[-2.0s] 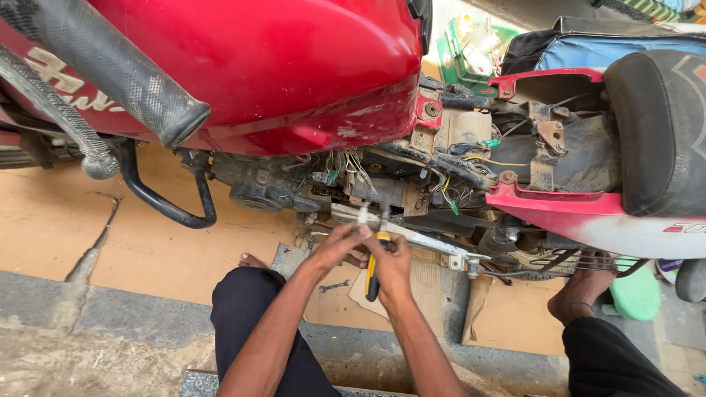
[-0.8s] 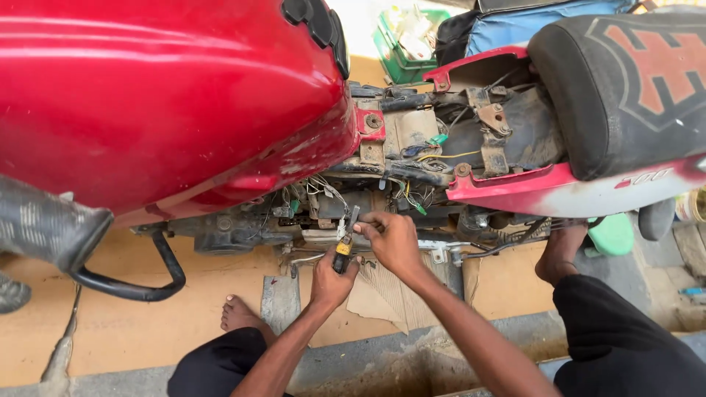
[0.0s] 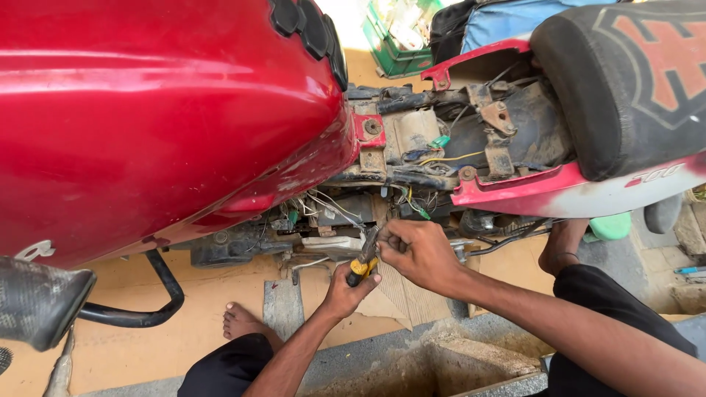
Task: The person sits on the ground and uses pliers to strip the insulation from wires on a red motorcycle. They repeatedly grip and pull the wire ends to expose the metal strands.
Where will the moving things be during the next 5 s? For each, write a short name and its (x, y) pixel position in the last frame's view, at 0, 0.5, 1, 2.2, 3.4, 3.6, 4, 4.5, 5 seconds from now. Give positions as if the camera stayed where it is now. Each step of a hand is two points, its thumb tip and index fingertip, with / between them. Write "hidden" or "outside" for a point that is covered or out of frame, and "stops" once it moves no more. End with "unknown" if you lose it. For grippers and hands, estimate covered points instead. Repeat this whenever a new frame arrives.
yellow and black pliers: (362, 262) (353, 251) (371, 274) (444, 320) (398, 322) (381, 300) (386, 296) (405, 289) (407, 278)
wire bundle with white connector: (335, 212) (300, 222) (300, 222) (293, 217) (327, 227) (329, 219) (322, 219) (325, 226) (320, 229)
left hand: (379, 278)/(370, 281) (369, 265)/(362, 265) (383, 282)/(376, 272) (303, 230)/(296, 223) (350, 252)/(351, 243) (353, 242)/(355, 232) (347, 248)/(349, 239) (350, 254)/(350, 247) (345, 257)/(348, 252)
right hand: (382, 247)/(387, 242) (404, 264)/(407, 263) (392, 324)/(408, 267) (436, 343)/(429, 334) (407, 342)/(392, 321) (387, 322)/(378, 304) (393, 321)/(382, 308) (421, 310)/(426, 293) (424, 295)/(419, 271)

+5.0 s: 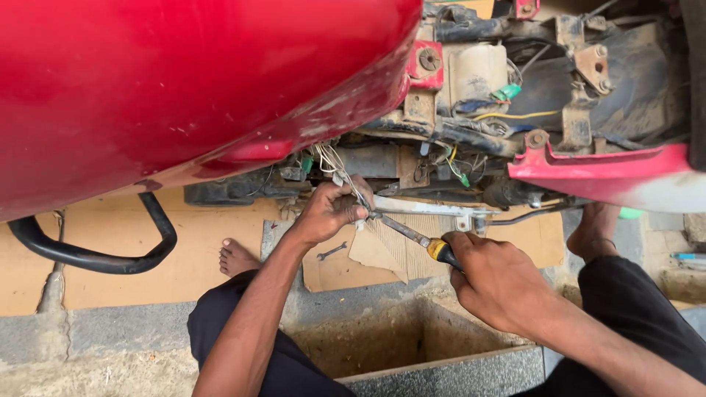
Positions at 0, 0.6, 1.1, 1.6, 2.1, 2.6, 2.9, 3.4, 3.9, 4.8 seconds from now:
yellow and black pliers: (439, 249) (430, 252) (433, 254) (426, 254) (430, 247) (431, 245) (428, 251) (424, 252) (424, 250) (436, 254)
left hand: (369, 214)/(371, 208) (369, 216)/(370, 209) (366, 219)/(369, 213) (368, 218)/(369, 212) (366, 217)/(367, 211) (365, 219)/(367, 212) (365, 220)/(367, 213) (366, 220)/(368, 215) (364, 220)/(369, 213) (378, 230)/(391, 216)
right hand: (456, 272)/(454, 243) (443, 271)/(445, 250) (451, 275)/(448, 249) (440, 273)/(439, 250) (438, 266)/(442, 244) (437, 264)/(445, 246) (429, 269)/(438, 244) (428, 271)/(429, 247) (424, 267)/(432, 246) (433, 273)/(444, 241)

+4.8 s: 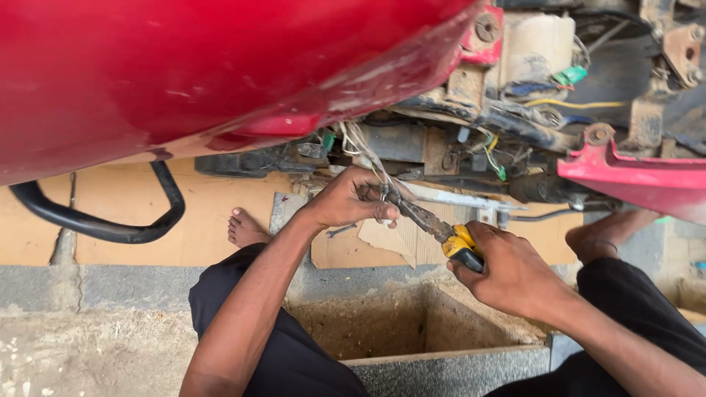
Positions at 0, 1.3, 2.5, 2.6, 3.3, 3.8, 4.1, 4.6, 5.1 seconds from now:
yellow and black pliers: (458, 244) (447, 264) (492, 301) (484, 293) (441, 235) (420, 222) (420, 220) (421, 224) (420, 226)
wire bundle with white connector: (370, 159) (363, 159) (353, 144) (352, 146) (358, 143) (364, 150) stops
left hand: (398, 214)/(412, 199) (374, 193)/(397, 187) (382, 177)/(387, 182) (379, 179)/(384, 183) (389, 178)/(392, 186) (395, 188)/(390, 199) (401, 191)/(394, 205) (397, 196)/(390, 210) (397, 196)/(388, 210)
right hand: (454, 264)/(467, 230) (435, 290)/(452, 287) (492, 330)/(477, 308) (486, 325)/(462, 290) (436, 261)/(428, 239) (414, 244)/(409, 234) (414, 243)/(406, 228) (418, 250)/(417, 237) (418, 251)/(413, 233)

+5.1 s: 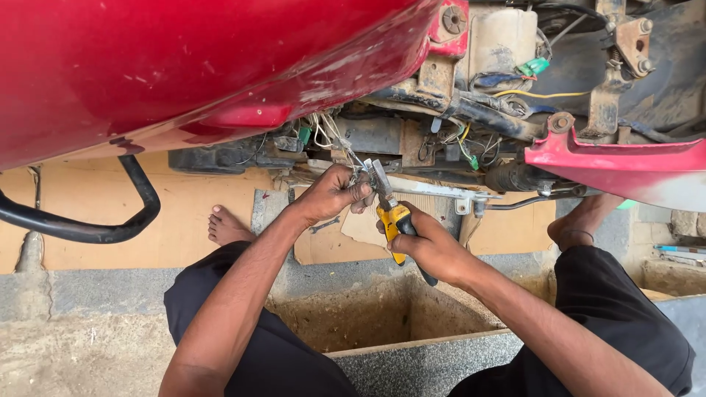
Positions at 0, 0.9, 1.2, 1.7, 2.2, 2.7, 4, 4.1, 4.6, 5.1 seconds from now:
yellow and black pliers: (395, 218) (403, 217) (407, 220) (400, 218) (396, 215) (393, 220) (397, 224) (398, 224) (414, 228) (419, 230)
left hand: (371, 189)/(364, 203) (369, 184)/(363, 199) (367, 181)/(363, 196) (368, 188)/(364, 201) (371, 192)/(365, 210) (370, 189)/(364, 208) (376, 193)/(370, 186) (376, 193)/(371, 188) (372, 193)/(367, 188) (365, 190)/(362, 187)
right hand: (393, 243)/(388, 225) (391, 231)/(400, 223) (396, 237)/(400, 229) (400, 240)/(391, 221) (397, 239)/(388, 222) (396, 245)/(382, 222) (377, 238)/(391, 225) (378, 238)/(392, 227) (400, 246)/(406, 231) (409, 247)/(421, 217)

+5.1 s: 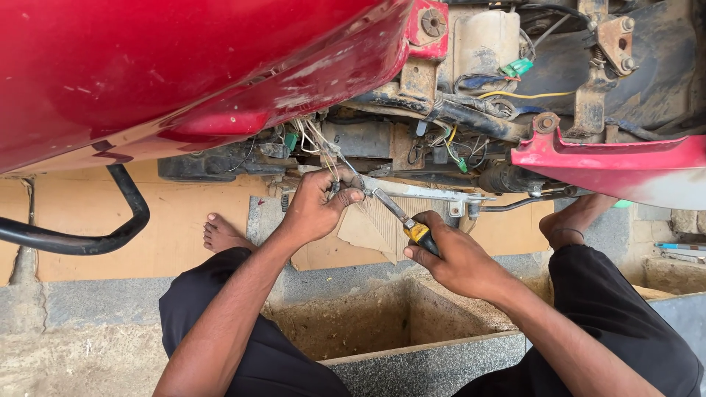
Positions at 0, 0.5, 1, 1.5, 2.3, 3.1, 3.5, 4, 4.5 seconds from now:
yellow and black pliers: (417, 233) (414, 234) (411, 234) (410, 232) (409, 236) (406, 245) (398, 255) (406, 249) (403, 246)
wire bundle with white connector: (329, 149) (329, 152) (328, 152) (326, 153) (324, 155) (320, 155) (304, 148) stops
left hand: (363, 194)/(360, 192) (364, 197)/(358, 191) (363, 197)/(354, 195) (361, 199)/(352, 196) (362, 200)/(353, 196) (353, 202)/(356, 200) (344, 200)/(347, 193) (346, 203)/(339, 204) (362, 201)/(359, 196)
right hand: (407, 250)/(419, 220) (401, 251)/(413, 225) (401, 250)/(415, 221) (402, 247)/(414, 223) (406, 250)/(420, 229) (400, 262)/(414, 244) (383, 284)/(388, 281) (405, 271)/(421, 250) (404, 266)/(413, 239)

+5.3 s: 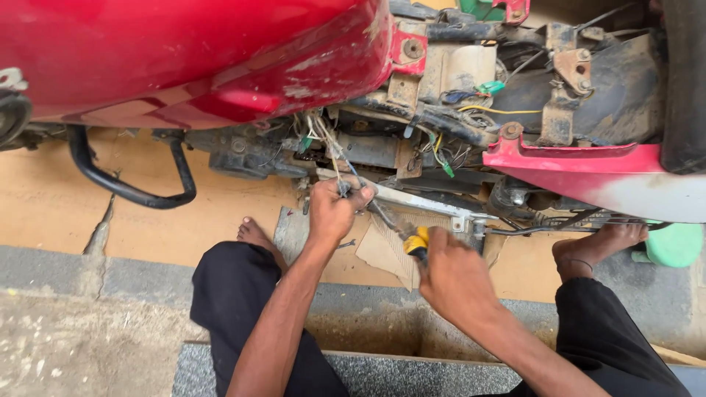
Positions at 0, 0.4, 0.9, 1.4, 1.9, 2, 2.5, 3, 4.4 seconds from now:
yellow and black pliers: (416, 241) (415, 247) (401, 262) (445, 327) (419, 297) (410, 282) (390, 232) (386, 221) (384, 224)
wire bundle with white connector: (333, 151) (332, 152) (326, 151) (319, 153) (328, 152) (329, 150) (346, 151) (348, 161) (345, 157)
left hand: (371, 190)/(368, 197) (370, 190)/(369, 196) (364, 187)/(364, 193) (346, 187)/(352, 181) (356, 192)/(354, 176) (355, 191)/(354, 180) (374, 188)/(373, 182) (373, 195)/(370, 190) (369, 194)/(364, 192)
right hand: (419, 264)/(434, 246) (423, 273)/(435, 246) (386, 283)/(390, 287) (434, 345)/(424, 339) (407, 313)/(405, 299) (400, 300)/(400, 286) (380, 245)/(380, 239) (373, 233)/(379, 230) (368, 235)/(389, 220)

